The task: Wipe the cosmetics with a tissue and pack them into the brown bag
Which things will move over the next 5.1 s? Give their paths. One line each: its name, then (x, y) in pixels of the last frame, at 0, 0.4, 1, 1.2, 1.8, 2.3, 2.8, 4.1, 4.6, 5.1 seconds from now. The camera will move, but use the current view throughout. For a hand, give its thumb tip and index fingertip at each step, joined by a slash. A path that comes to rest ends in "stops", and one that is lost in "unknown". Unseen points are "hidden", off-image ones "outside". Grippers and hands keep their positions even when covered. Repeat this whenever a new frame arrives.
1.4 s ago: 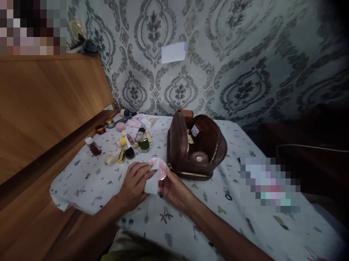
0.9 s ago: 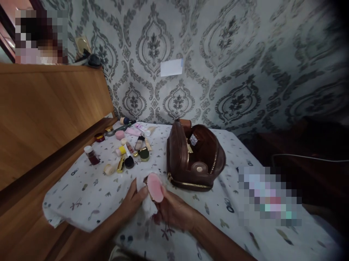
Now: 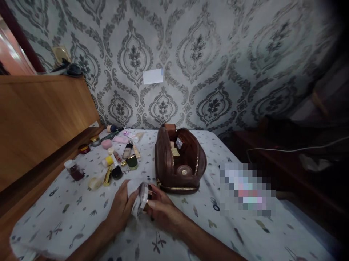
round jar with pink lid: (144, 197) (150, 186) (191, 140) (187, 141) (183, 148) hidden hidden (184, 155) hidden hidden
white tissue: (134, 194) (132, 176) (137, 187) stops
brown leather cosmetics bag: (179, 160) (179, 160) (179, 164) (178, 164) (178, 165) (178, 166) (178, 166) hidden hidden (179, 167)
left hand: (136, 188)/(140, 185) (132, 179)/(135, 176) (171, 146)/(170, 149) (180, 153)/(175, 156) (174, 162)/(172, 165) (175, 161)/(171, 163) (175, 161)/(172, 162) unknown
right hand: (148, 203)/(142, 185) (154, 197)/(150, 176) (190, 150)/(186, 130) (191, 150)/(182, 133) (189, 150)/(182, 143) (188, 147)/(183, 147) (182, 148)/(180, 149) (187, 151)/(182, 148) unknown

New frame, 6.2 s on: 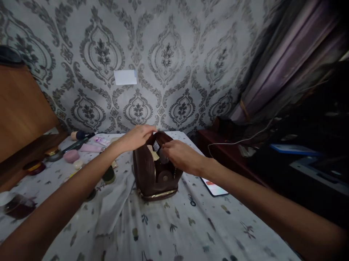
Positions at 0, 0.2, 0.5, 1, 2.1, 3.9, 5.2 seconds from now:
white tissue: (113, 207) (113, 207) (122, 197) (109, 205) (108, 219) (111, 226) (111, 226)
foundation bottle with black cap: (101, 159) (101, 159) (101, 159) (101, 159) (100, 157) (105, 194) (105, 194)
left hand: (150, 133)/(158, 133) (123, 154)/(130, 152) (121, 235)/(125, 204) (103, 211)/(107, 213) (102, 158)/(98, 155) (66, 147)/(62, 145) (98, 133)/(97, 130)
right hand: (168, 155)/(167, 159) (169, 168)/(174, 180) (134, 236)/(132, 238) (112, 220)/(109, 200) (114, 215)/(109, 209) (117, 208)/(113, 206) unknown

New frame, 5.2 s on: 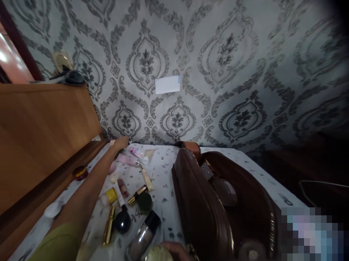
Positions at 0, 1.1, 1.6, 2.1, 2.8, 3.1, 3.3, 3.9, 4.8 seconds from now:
white tissue: outside outside outside outside outside outside outside (154, 231) (162, 245)
frosted jar with gold lid: hidden hidden hidden outside (163, 227) (162, 226) (162, 225) (152, 235) (162, 238)
left hand: (133, 144)/(132, 141) (115, 142)/(113, 140) (134, 145)/(133, 142) (122, 149)/(120, 147) outside/(153, 250) outside outside (157, 247)/(155, 254) outside

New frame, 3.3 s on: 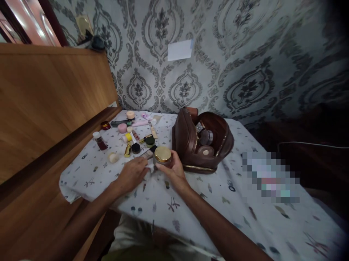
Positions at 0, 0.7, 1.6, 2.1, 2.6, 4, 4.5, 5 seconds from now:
white tissue: (149, 169) (159, 151) (164, 156) (152, 155) (151, 149) (153, 152) (144, 156) (148, 184)
frosted jar with gold lid: (162, 157) (159, 164) (165, 165) (162, 156) (155, 160) (153, 162) (152, 162) (150, 160)
left hand: (147, 167)/(146, 169) (158, 145)/(157, 149) (165, 155)/(159, 151) (155, 147)/(152, 147) (147, 147)/(152, 149) (156, 169)/(155, 150) (155, 168)/(150, 155) (151, 166)/(151, 170)
right hand: (156, 163)/(164, 151) (151, 170)/(158, 155) (162, 169)/(161, 152) (155, 166)/(162, 151) (152, 171)/(153, 155) (161, 159)/(155, 155) (161, 160)/(158, 154) (153, 170)/(157, 152)

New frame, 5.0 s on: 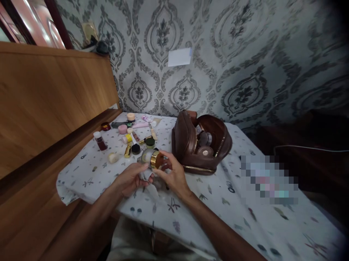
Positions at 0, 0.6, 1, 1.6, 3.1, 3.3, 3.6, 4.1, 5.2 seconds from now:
white tissue: (149, 183) (140, 161) (146, 154) (142, 157) (149, 152) (149, 152) (149, 152) (149, 152) (139, 164)
frosted jar with gold lid: (151, 159) (152, 163) (161, 151) (186, 138) hidden hidden (202, 143) hidden hidden
foundation bottle with black cap: hidden (154, 154) (154, 154) (154, 154) (154, 154) (154, 154) (154, 154) (154, 154) (147, 156)
brown leather cosmetics bag: (200, 144) (200, 144) (200, 144) (200, 144) (202, 135) (203, 136) (203, 138) (205, 137) (196, 140)
left hand: (152, 165)/(152, 169) (151, 165)/(148, 153) (153, 161)/(152, 148) (138, 160)/(144, 149) (198, 162)/(210, 160) (198, 162)/(210, 159) (198, 162)/(210, 160) (197, 162)/(210, 158) (135, 169)/(144, 165)
right hand: (154, 169)/(158, 152) (158, 165)/(157, 159) (171, 152)/(165, 154) (202, 136)/(192, 137) (202, 148)/(199, 145) (202, 144)/(199, 139) (208, 135)/(201, 133) unknown

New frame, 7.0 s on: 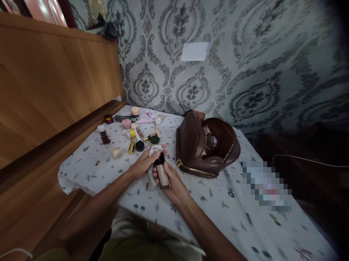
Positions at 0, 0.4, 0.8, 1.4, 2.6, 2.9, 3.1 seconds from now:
white tissue: (154, 154) (150, 153) (154, 153) (153, 155) (162, 165) (164, 165) (169, 175)
foundation bottle with black cap: (162, 173) (157, 170) (161, 170) (163, 166) (167, 172) (167, 161) (172, 160)
left hand: (161, 151)/(166, 148) (157, 148)/(157, 154) (158, 153)/(163, 148) (159, 154)/(166, 158) (163, 162)/(165, 144) (164, 165)/(162, 148) (167, 180)/(168, 160)
right hand: (163, 163)/(159, 164) (155, 169)/(154, 170) (162, 161)/(159, 162) (165, 160)/(162, 160) (167, 160)/(167, 158) (170, 158)/(168, 157) (175, 156)/(170, 156)

